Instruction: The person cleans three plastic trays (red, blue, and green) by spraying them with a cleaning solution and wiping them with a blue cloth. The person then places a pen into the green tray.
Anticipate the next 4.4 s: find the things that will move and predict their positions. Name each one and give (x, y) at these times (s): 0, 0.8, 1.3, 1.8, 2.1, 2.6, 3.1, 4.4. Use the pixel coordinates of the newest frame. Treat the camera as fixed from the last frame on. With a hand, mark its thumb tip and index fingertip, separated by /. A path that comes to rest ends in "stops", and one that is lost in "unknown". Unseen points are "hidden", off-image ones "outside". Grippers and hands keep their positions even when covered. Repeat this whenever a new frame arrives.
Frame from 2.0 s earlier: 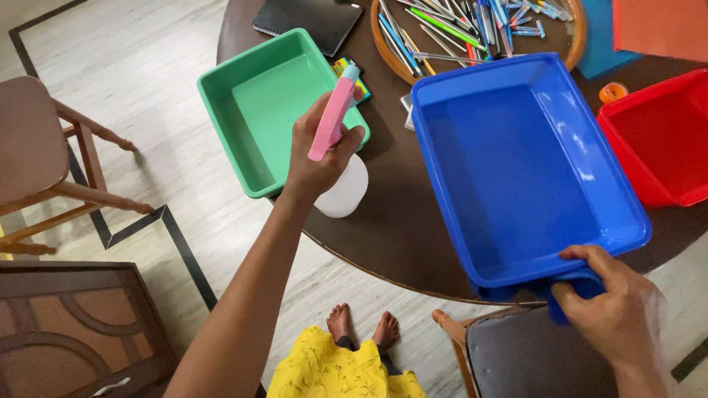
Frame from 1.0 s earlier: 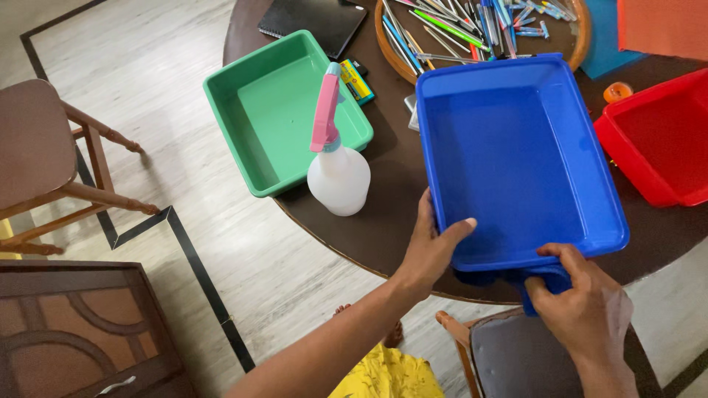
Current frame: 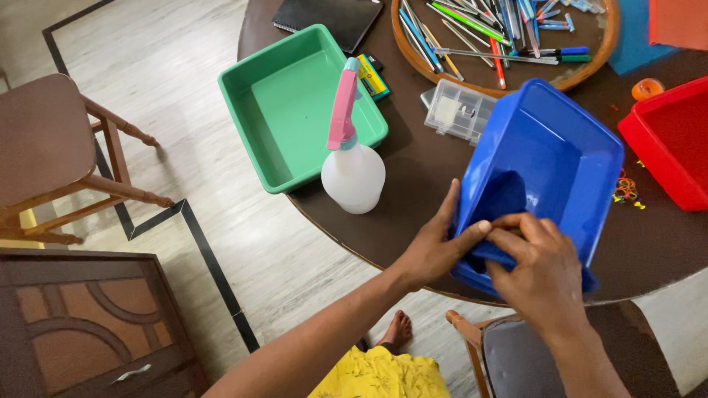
blue plastic tray: (540, 182) (547, 185) (529, 181) (547, 203) (555, 204) (568, 159) (558, 207) (556, 196)
blue cloth: (503, 221) (508, 198) (499, 211) (536, 189) (510, 223) (510, 213) (534, 265) (579, 215)
left hand: (487, 229)/(452, 181) (489, 230)/(478, 170) (479, 219)/(470, 170) (479, 227)/(476, 179) (492, 233)/(492, 182) (505, 202)/(497, 150) (509, 200)/(523, 153) (490, 170)/(467, 132)
right hand: (490, 258)/(486, 227) (504, 254)/(489, 208) (511, 264)/(504, 222) (544, 241)/(544, 206) (513, 261)/(505, 221) (522, 257)/(512, 220) (521, 341)/(517, 296) (578, 277)/(567, 252)

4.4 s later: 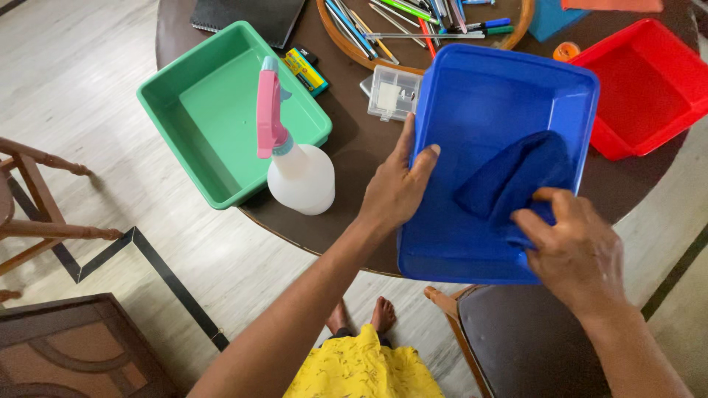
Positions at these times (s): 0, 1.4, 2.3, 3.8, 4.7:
blue plastic tray: (498, 166) (512, 143) (585, 198) (460, 145) (439, 137)
blue cloth: (518, 182) (638, 185) hidden (394, 229) (394, 229)
left hand: (432, 150)/(406, 115) (413, 147)/(408, 98) (480, 200)/(477, 165) (399, 145)/(380, 125) (395, 209)/(387, 175)
right hand: (529, 239)/(516, 217) (615, 192)/(648, 163) (525, 244)/(526, 227) (528, 220)/(533, 201) (512, 184)/(508, 176)

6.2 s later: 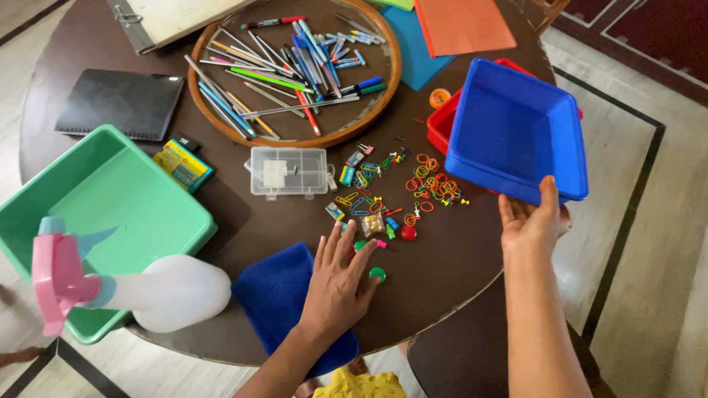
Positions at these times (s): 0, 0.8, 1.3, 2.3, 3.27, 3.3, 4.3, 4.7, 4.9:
white spray bottle with pink trigger: (138, 292) (138, 292) (138, 292) (154, 290) (105, 329) (103, 333) outside outside outside
blue plastic tray: (518, 130) (522, 121) (504, 123) (504, 123) hidden hidden hidden hidden hidden
blue cloth: (285, 304) (285, 304) (285, 304) (285, 304) (285, 304) (285, 304) (163, 248) (141, 235) (140, 230)
left hand: (377, 278)/(375, 241) (378, 271)/(373, 233) (354, 273)/(348, 243) (175, 312)/(94, 288) (141, 304)/(80, 254) (136, 307)/(78, 256) (34, 348)/(42, 310) (9, 319)/(24, 290) (25, 308)/(41, 279)
right hand: (551, 178)/(554, 186) (538, 172)/(571, 199) (431, 206)/(441, 197) (221, 293)/(202, 255) (255, 340)/(246, 267) (262, 344)/(253, 269) (154, 235)/(131, 198) (127, 226)/(106, 190) (125, 230)/(97, 191)

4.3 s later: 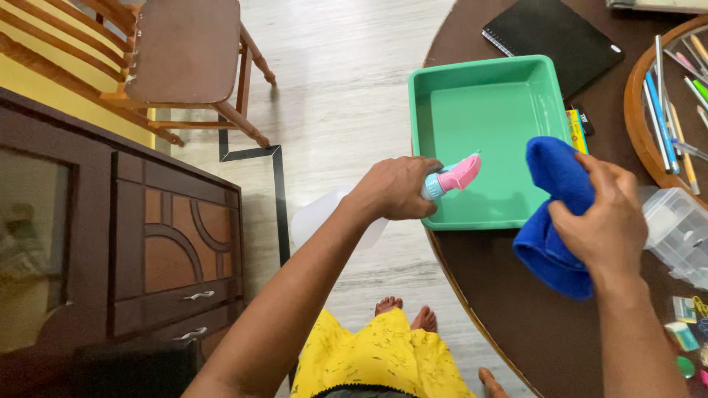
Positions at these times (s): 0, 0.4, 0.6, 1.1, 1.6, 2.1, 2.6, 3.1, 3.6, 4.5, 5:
white spray bottle with pink trigger: (382, 205) (374, 164) (377, 162) (361, 156) (357, 151) (381, 167) (366, 185) (375, 185) (446, 146) (502, 160) (517, 162)
blue cloth: (559, 219) (523, 181) (515, 172) (503, 201) (474, 179) (479, 160) (495, 227) (515, 221) (608, 284) outside outside
green plastic tray: (489, 142) (489, 142) (489, 142) (474, 136) (477, 145) (475, 153) (478, 145) (480, 154) (581, 178) outside outside
left hand: (423, 208)/(435, 181) (427, 173)/(437, 155) (436, 173)/(445, 155) (416, 160)/(418, 146) (405, 147)/(413, 113) (412, 170)/(418, 137) (410, 189)/(420, 154) (415, 191)/(429, 155) (486, 156)/(522, 84) (535, 171)/(486, 77) (534, 262)/(523, 225)
right hand: (557, 201)/(580, 158) (515, 163)/(528, 120) (496, 159)/(509, 112) (479, 187)/(480, 147) (458, 175)/(446, 132) (451, 160)/(446, 121) (468, 224)/(454, 186) (479, 237)/(460, 224) (538, 294)/(519, 255) (612, 337)/(613, 296) (605, 357)/(609, 314)

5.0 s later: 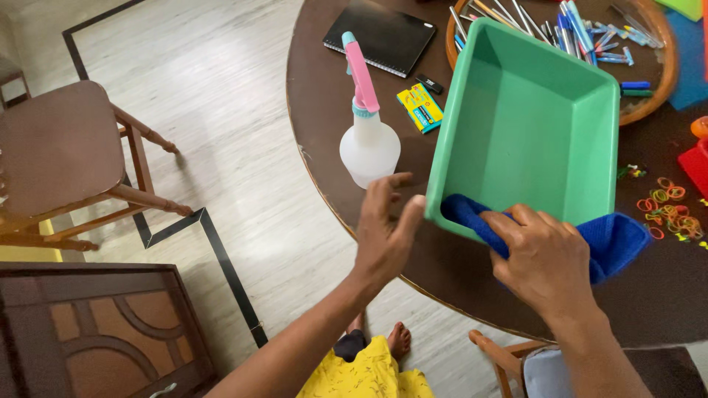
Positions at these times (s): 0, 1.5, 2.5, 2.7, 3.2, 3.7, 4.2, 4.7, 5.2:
blue cloth: (559, 238) (575, 257) (584, 266) (681, 272) (652, 291) outside outside outside outside
green plastic tray: (529, 138) (581, 215) (576, 166) (576, 201) (570, 166) (616, 237) (622, 218) (670, 197) (669, 203)
left hand: (418, 202)/(402, 178) (468, 208)/(479, 175) (471, 180)/(473, 150) (469, 189)/(478, 159) (452, 177)/(460, 152) (476, 233)/(500, 184) (521, 203)/(599, 119) (540, 181)/(590, 91) (577, 156)/(600, 51)
right hand: (496, 251)/(484, 218) (545, 281)/(549, 244) (583, 304)/(566, 255) outside (609, 274)/(686, 258) outside outside outside outside

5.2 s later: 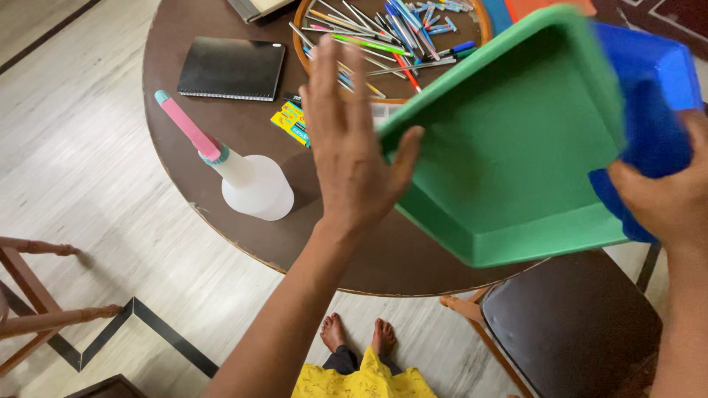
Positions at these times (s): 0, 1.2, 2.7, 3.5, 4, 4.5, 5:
blue cloth: (647, 155) (554, 212) hidden hidden hidden (473, 206) (429, 220)
green plastic tray: (514, 144) (495, 129) (471, 222) (412, 230) (404, 240) (387, 209) (396, 213)
left hand: (416, 139)/(376, 55) (356, 152)/(351, 144) (343, 214)/(334, 206) (298, 248)/(294, 241) (300, 261)/(294, 257) (319, 245)/(309, 249) (335, 237)/(315, 235)
right hand: (604, 157)/(630, 131) (544, 205)/(572, 179) (524, 189)/(509, 182) (430, 207)/(417, 211) (492, 156)/(476, 163) (465, 194)/(473, 165) (414, 217)/(403, 190)

